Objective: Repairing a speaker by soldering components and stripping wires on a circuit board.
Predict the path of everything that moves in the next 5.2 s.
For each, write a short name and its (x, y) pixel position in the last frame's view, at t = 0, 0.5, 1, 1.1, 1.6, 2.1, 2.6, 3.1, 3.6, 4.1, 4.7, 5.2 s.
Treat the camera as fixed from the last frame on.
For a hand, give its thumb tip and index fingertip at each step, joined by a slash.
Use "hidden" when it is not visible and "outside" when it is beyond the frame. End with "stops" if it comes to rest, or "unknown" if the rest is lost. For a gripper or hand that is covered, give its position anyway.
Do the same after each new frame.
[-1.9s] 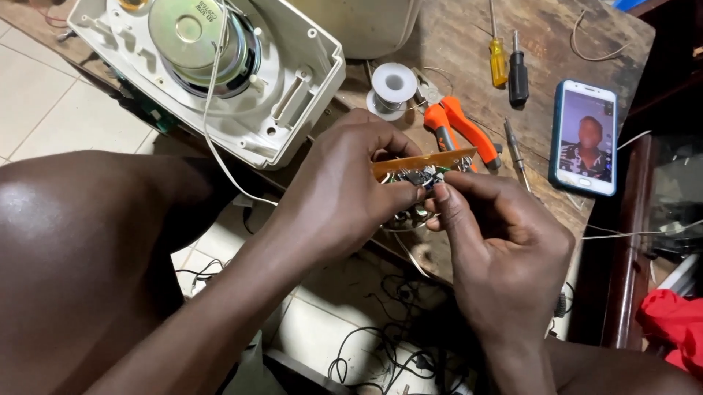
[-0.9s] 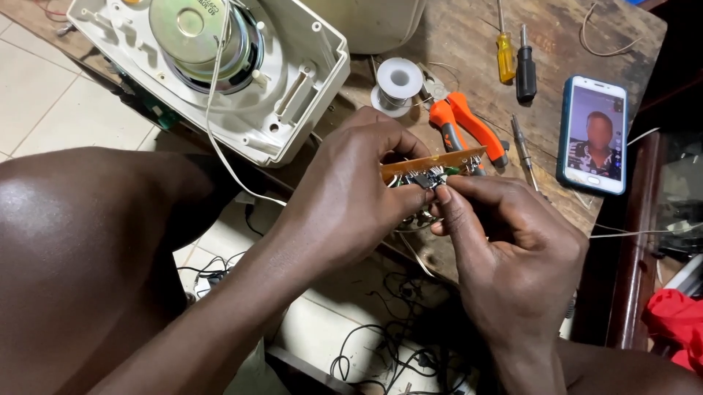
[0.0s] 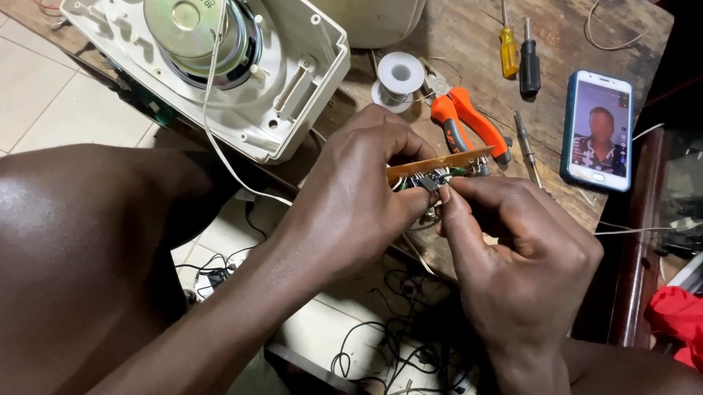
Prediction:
left hand: (417, 193)/(415, 177) (411, 194)/(416, 181) (414, 195)/(420, 177) (417, 196)/(421, 178) (420, 196)/(420, 183) (417, 199)/(420, 183) (417, 198)/(421, 183) (410, 201)/(421, 187) (411, 202)/(423, 186) (415, 202)/(425, 184) (418, 204)/(424, 190) (413, 204)/(425, 192)

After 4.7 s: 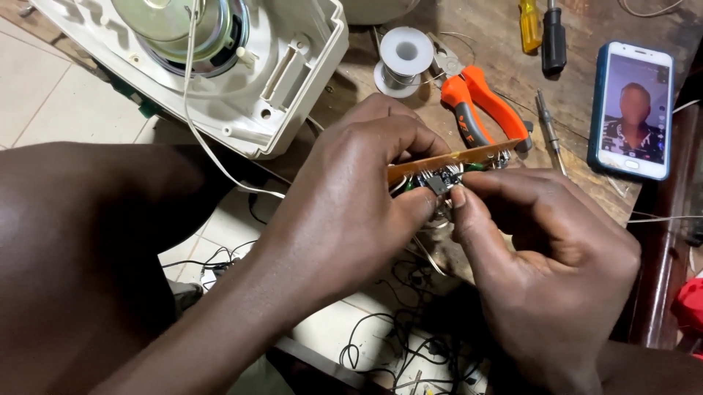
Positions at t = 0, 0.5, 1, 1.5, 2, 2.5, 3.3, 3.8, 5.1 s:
orange circuit board with components and white wires: (450, 176) (450, 175) (460, 170) (463, 170) (470, 172) (470, 170) (475, 171) (467, 168) (447, 183)
small silver metal component: hidden hidden hidden (480, 180) (485, 183) (482, 180) (485, 179) (490, 186) (546, 181)
left hand: (424, 196)/(431, 181) (418, 196)/(432, 183) (455, 202)/(445, 182) (450, 203)/(450, 188) (447, 205)/(455, 183) (444, 203)/(462, 170) (445, 202)/(468, 167) (444, 198)/(453, 170) (431, 188)/(432, 156)
right hand: (455, 198)/(469, 179) (454, 201)/(468, 182) (473, 204)/(492, 178) (484, 196)/(507, 182) (485, 214)/(487, 199) (483, 216)/(486, 198) (482, 218)/(495, 194) (488, 213)/(516, 196) (550, 206)/(582, 196)

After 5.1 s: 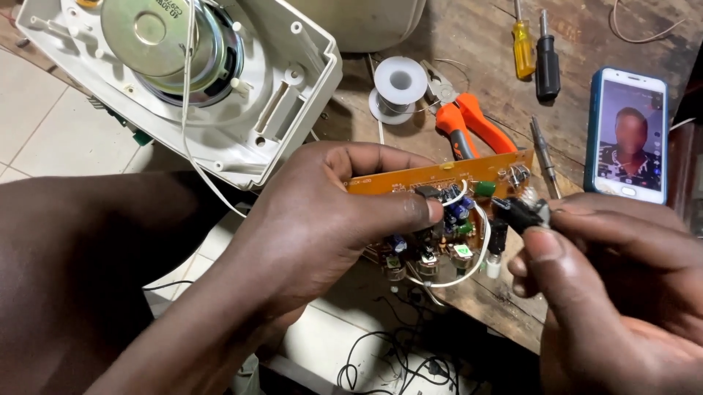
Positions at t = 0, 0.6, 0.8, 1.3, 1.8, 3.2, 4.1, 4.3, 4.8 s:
orange circuit board with components and white wires: (442, 217) (445, 217) (443, 210) (440, 199) (400, 186) (417, 192) (422, 195) (419, 193) (424, 200)
small silver metal component: (542, 214) (576, 218) (560, 215) (520, 217) (503, 229) (495, 237) (495, 237) (495, 237) hidden
orange-handled pliers: (461, 115) (461, 115) (461, 115) (461, 115) (461, 115) (483, 116) (464, 113) stops
left hand: (426, 225)/(427, 188) (425, 217)/(435, 179) (428, 222)/(432, 181) (425, 229)/(435, 196) (387, 193)/(397, 155) (392, 185)/(397, 171) (399, 192)/(403, 173) (394, 189)/(400, 174) (398, 202)/(405, 160)
right hand: (547, 239)/(579, 229) (593, 247)/(606, 223) (572, 245)/(595, 224) (529, 237)/(549, 226) (511, 249)/(514, 233) (540, 209)/(537, 178) (523, 173)/(519, 135) (531, 183)/(534, 155) (464, 213)/(467, 190)

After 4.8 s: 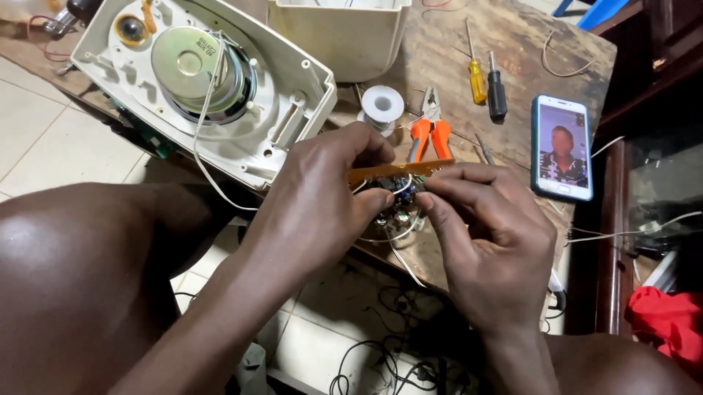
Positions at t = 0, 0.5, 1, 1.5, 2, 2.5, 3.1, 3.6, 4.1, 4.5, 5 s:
left hand: (379, 196)/(383, 164) (384, 201)/(389, 172) (383, 201)/(386, 173) (387, 207)/(387, 175) (397, 204)/(388, 176) (403, 202)/(388, 173) (400, 203)/(386, 175) (401, 202)/(384, 161) (397, 201)/(385, 159) (375, 184)/(376, 147) (369, 175)/(381, 167)
right hand: (426, 201)/(427, 183) (423, 210)/(415, 187) (424, 213)/(418, 193) (426, 214)/(417, 192) (422, 212)/(428, 196) (421, 214)/(425, 192) (426, 216)/(424, 195) (429, 210)/(423, 189) (431, 211)/(426, 188) (498, 188)/(506, 177) (476, 220)/(481, 211)

